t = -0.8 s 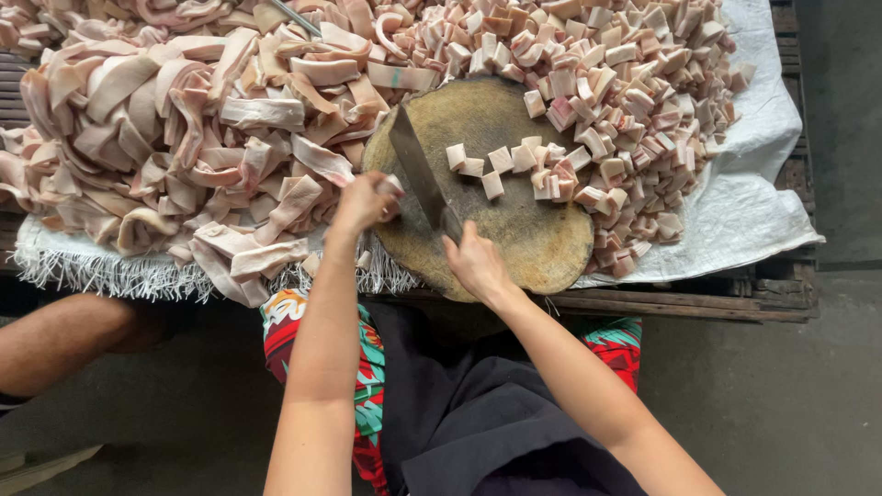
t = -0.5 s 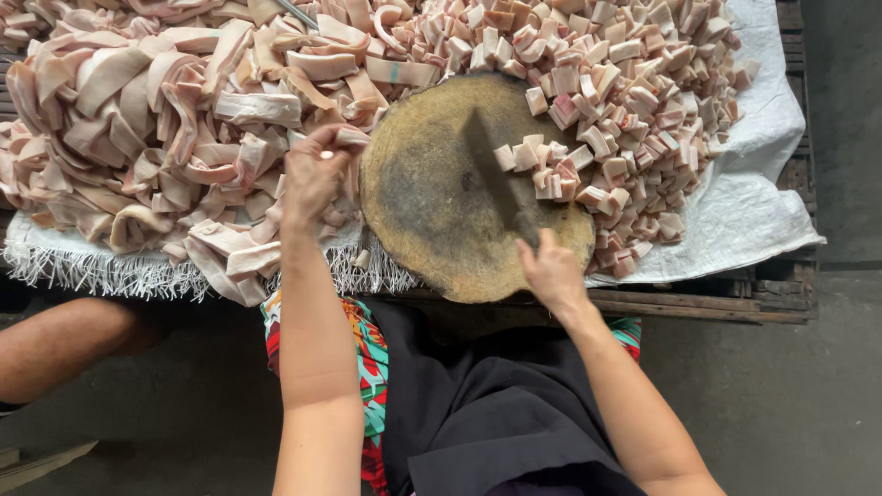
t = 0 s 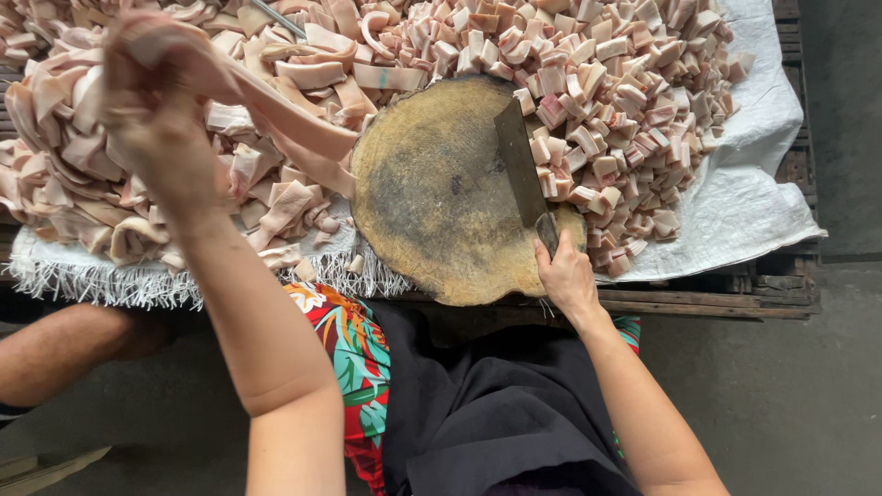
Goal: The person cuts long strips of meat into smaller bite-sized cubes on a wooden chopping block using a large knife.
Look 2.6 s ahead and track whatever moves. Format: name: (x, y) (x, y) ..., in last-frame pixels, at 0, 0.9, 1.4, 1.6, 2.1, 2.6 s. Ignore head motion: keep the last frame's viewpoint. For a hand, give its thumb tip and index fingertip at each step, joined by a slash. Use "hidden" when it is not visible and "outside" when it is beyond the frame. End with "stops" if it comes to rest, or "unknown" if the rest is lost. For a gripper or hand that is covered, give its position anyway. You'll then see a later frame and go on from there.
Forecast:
large cleaver knife: (522, 171) (525, 170) (491, 202) (503, 187) (456, 184) (452, 146)
long pale pink meat strips: (255, 105) (426, 198) (425, 209) (433, 208) (429, 212) (432, 218)
left hand: (187, 48)/(177, 38) (427, 212)/(421, 182) (421, 178)/(410, 177) (421, 201)/(406, 198) (418, 209)/(404, 206) (415, 240)/(402, 215)
right hand: (537, 241)/(558, 240) (538, 239)/(557, 238) (512, 272)/(527, 271) (522, 253)/(541, 254) (474, 253)/(497, 249) (472, 208)/(491, 209)

